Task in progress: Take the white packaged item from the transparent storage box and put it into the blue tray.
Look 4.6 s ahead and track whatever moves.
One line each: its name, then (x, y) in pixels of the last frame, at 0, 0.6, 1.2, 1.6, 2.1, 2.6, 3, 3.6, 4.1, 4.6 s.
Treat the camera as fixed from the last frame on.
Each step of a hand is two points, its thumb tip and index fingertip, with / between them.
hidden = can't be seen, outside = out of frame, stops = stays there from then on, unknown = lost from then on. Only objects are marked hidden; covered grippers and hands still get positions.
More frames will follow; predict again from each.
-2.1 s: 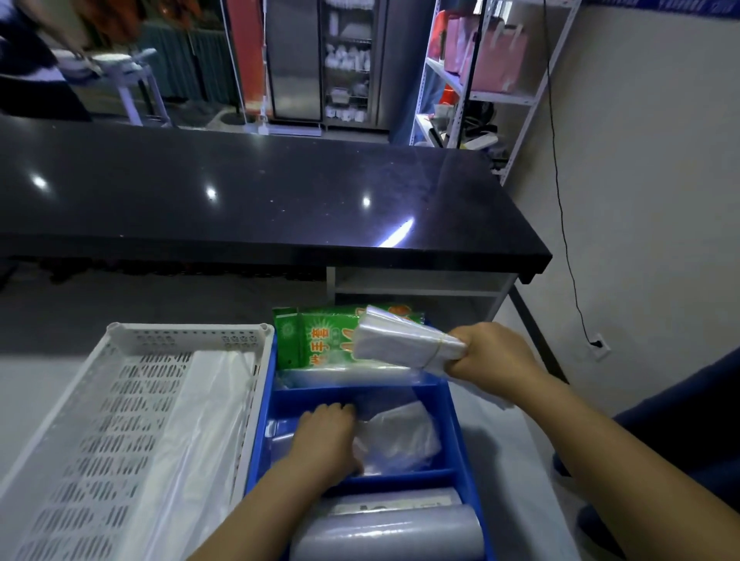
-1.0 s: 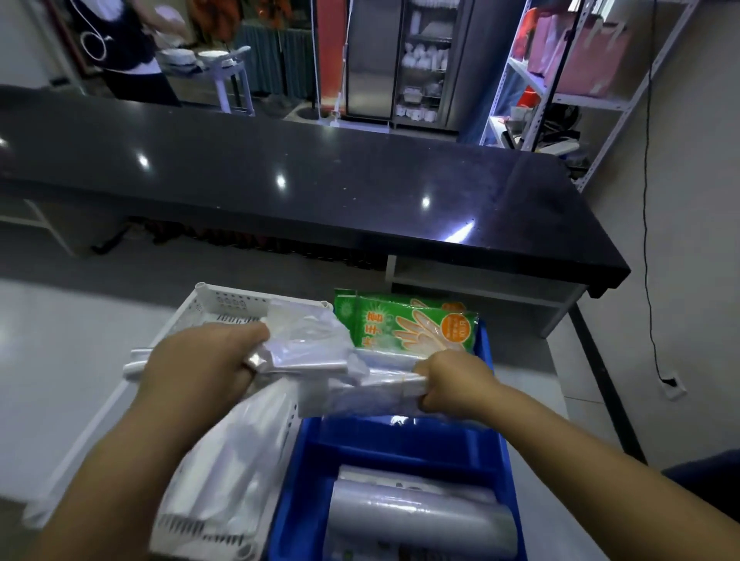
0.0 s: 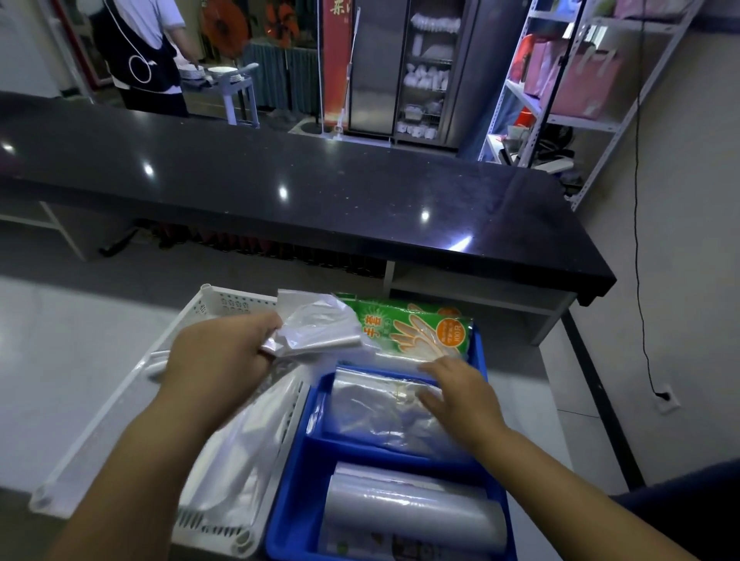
rubber-banded bundle of clear plastic bags: (395, 412) (407, 430) stops
loose bundle of clear plastic bags: (280, 335) (400, 374) (402, 407) (406, 388) (413, 376) (407, 387) (399, 393) (407, 399) (403, 397) (400, 408)
left hand: (289, 347)/(277, 340) (391, 374)/(385, 361) (356, 410)/(364, 391) (384, 410)/(383, 346) (382, 340)/(377, 342) (372, 342)/(396, 338) (351, 377)/(387, 344) (378, 423)/(382, 386) (358, 455)/(365, 427) (370, 426)/(371, 416)
right hand: (415, 386)/(414, 364) (419, 393)/(421, 376) (438, 408)/(438, 412) (440, 388)/(448, 380) (477, 319)/(470, 340) (448, 368)/(445, 383) (431, 403)/(430, 358) (425, 427)/(430, 407) (426, 445)/(428, 426) (410, 441)/(405, 409)

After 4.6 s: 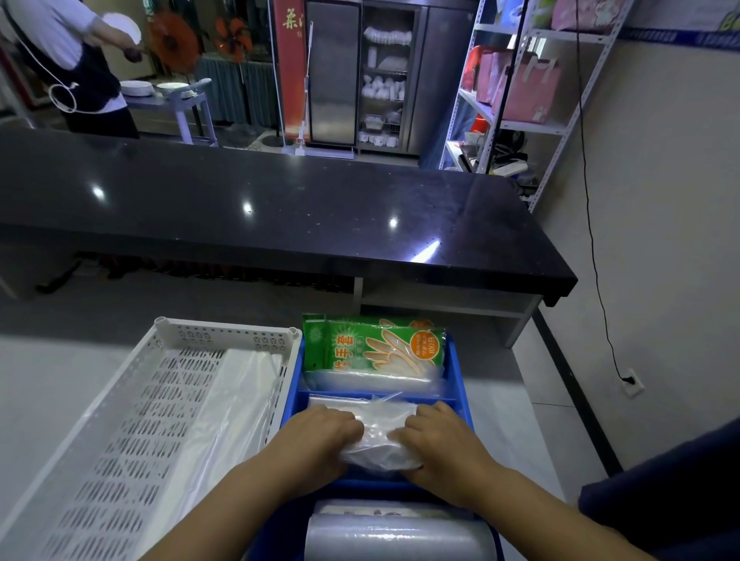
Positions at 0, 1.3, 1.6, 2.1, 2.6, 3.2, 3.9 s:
loose bundle of clear plastic bags: (377, 435) (374, 431) (365, 444) (377, 445) (375, 444) (365, 441) (370, 514)
left hand: (348, 455)/(348, 444) (358, 416)/(350, 397) (355, 425)/(367, 387) (339, 452)/(344, 412) (335, 454)/(339, 405) (330, 469)/(340, 425) outside
right hand: (392, 466)/(384, 432) (389, 425)/(391, 392) (380, 450)/(366, 428) (402, 458)/(404, 424) (406, 458)/(405, 404) (371, 445)/(378, 412) outside/(186, 559)

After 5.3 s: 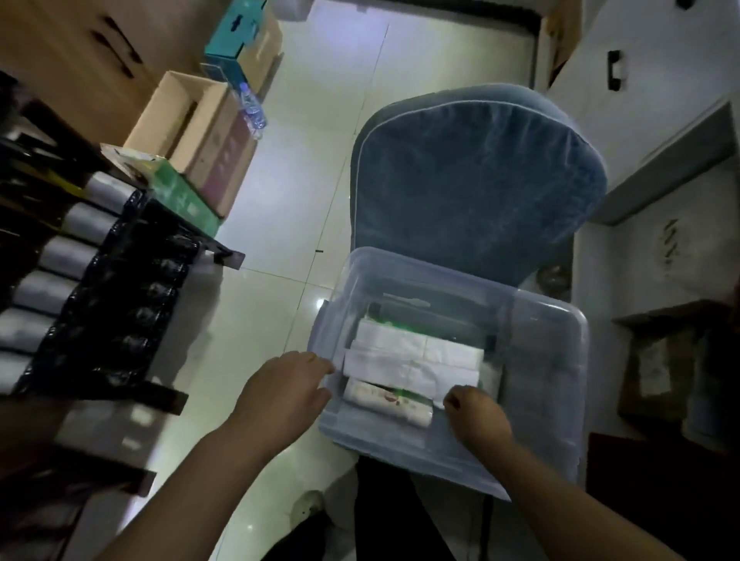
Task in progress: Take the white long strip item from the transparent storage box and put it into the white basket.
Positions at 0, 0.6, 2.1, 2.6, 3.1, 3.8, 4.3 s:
thick folded bundle of white bags: (410, 376) (400, 381) (345, 327) (376, 319) (555, 371) hidden outside
flat folded bundle of white bags: (419, 346) (419, 346) (404, 357) (452, 333) (677, 437) hidden hidden
left hand: (330, 383)/(339, 357) (355, 360)/(358, 330) (349, 309)/(338, 300) (381, 296)/(363, 288) (581, 338)/(561, 325) unknown
right hand: (453, 402)/(454, 419) (410, 371)/(409, 366) (418, 359)/(416, 352) (466, 358)/(479, 359) (663, 503)/(691, 525) unknown

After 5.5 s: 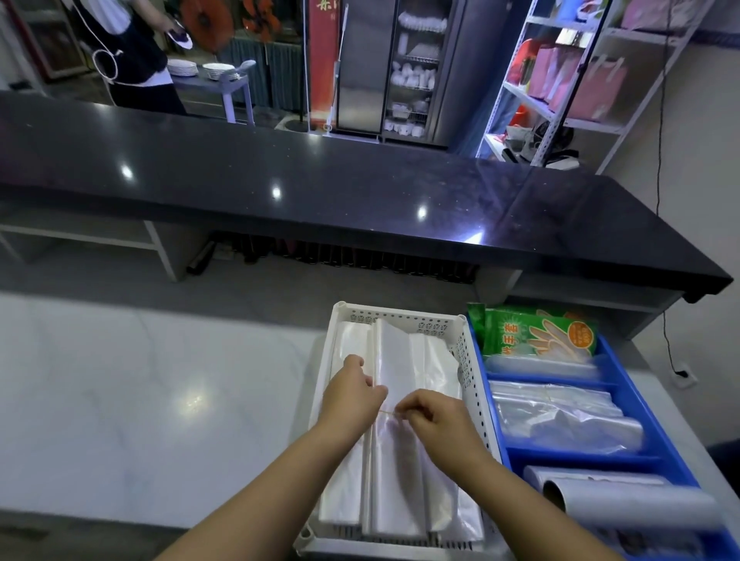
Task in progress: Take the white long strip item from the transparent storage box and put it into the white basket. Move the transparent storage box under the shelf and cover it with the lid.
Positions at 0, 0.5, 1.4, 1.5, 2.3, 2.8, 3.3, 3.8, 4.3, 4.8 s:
flat folded bundle of white bags: (395, 422) (356, 381) (407, 423) (408, 425) (396, 409) stops
wide stack of white plastic bags: (445, 399) (427, 422) (457, 426) (456, 430) (443, 426) stops
left hand: (380, 386)/(363, 361) (341, 360)/(337, 357) (390, 403)/(390, 368) (384, 409)/(387, 376) (443, 385)/(451, 373) (459, 423)/(461, 407) (454, 514)/(460, 489) outside outside unknown
right hand: (410, 416)/(393, 416) (403, 417)/(405, 398) (454, 407)/(450, 393) (450, 409)/(446, 395) (489, 394)/(484, 397) (516, 408)/(514, 417) (590, 480)/(592, 495) outside outside outside

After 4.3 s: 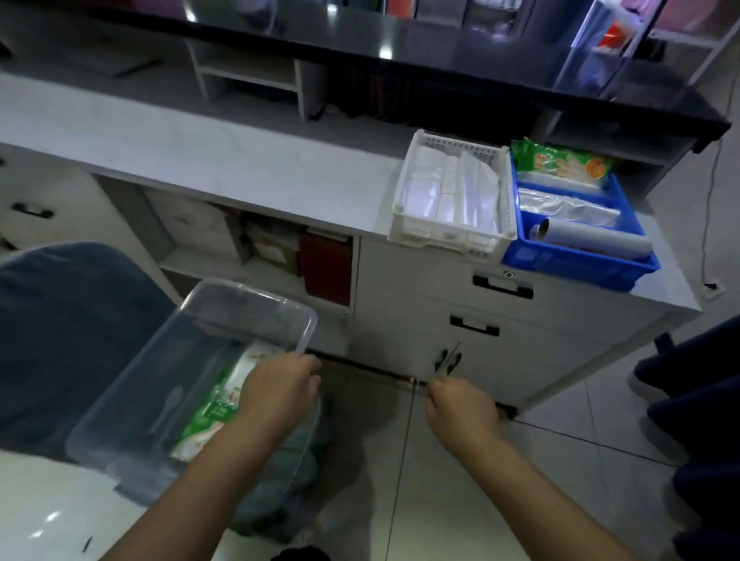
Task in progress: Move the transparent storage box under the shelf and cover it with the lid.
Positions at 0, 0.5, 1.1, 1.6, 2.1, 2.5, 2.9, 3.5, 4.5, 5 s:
transparent storage box: (197, 393) (197, 393) (243, 411) (264, 423) (380, 502) outside (651, 552) outside (683, 294) (663, 237)
left hand: (319, 370)/(321, 360) (150, 360)/(163, 350) (116, 363)/(127, 348) (157, 350)/(163, 348) (306, 425)/(305, 416) (499, 478)/(500, 473) (630, 429)/(634, 425) (739, 324)/(736, 317) (707, 224)/(692, 222) (674, 174)/(663, 172)
right hand: (432, 392)/(437, 399) (295, 404)/(300, 406) (243, 419)/(253, 422) (278, 425)/(276, 428) outside outside outside outside outside outside

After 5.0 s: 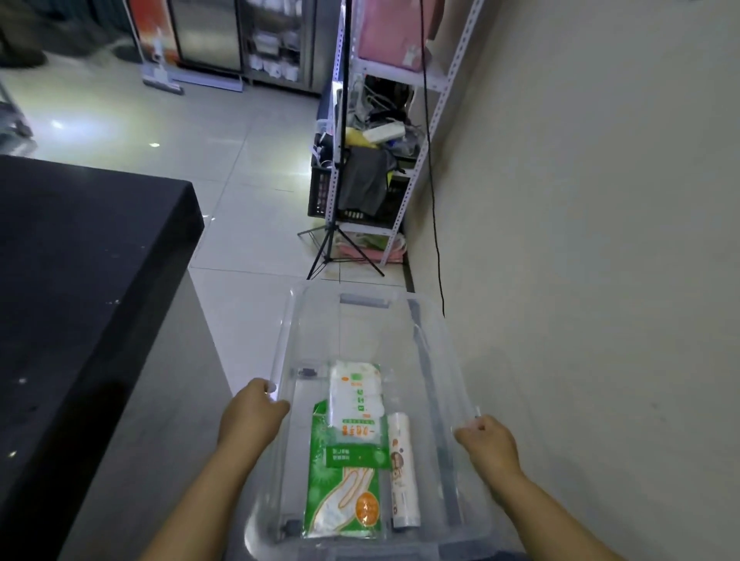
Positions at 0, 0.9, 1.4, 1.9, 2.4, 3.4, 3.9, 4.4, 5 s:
transparent storage box: (368, 422) (321, 225) (252, 153) (202, 112) (180, 73) (233, 67) (263, 103) (277, 140) (285, 152)
left hand: (279, 401)/(271, 387) (261, 229)/(249, 227) (193, 142)/(187, 141) (147, 108)/(138, 108) (131, 66)/(124, 66) (205, 53)/(203, 54) (240, 92)/(239, 93) (255, 130)/(256, 132) (261, 148)/(260, 148)
right hand: (459, 435)/(469, 440) (370, 218)/(375, 217) (307, 159)/(310, 156) (251, 117)/(254, 111) (223, 78)/(225, 75) (262, 79)/(262, 76) (284, 113)/(287, 116) (294, 146)/(297, 150) (304, 160)/(306, 163)

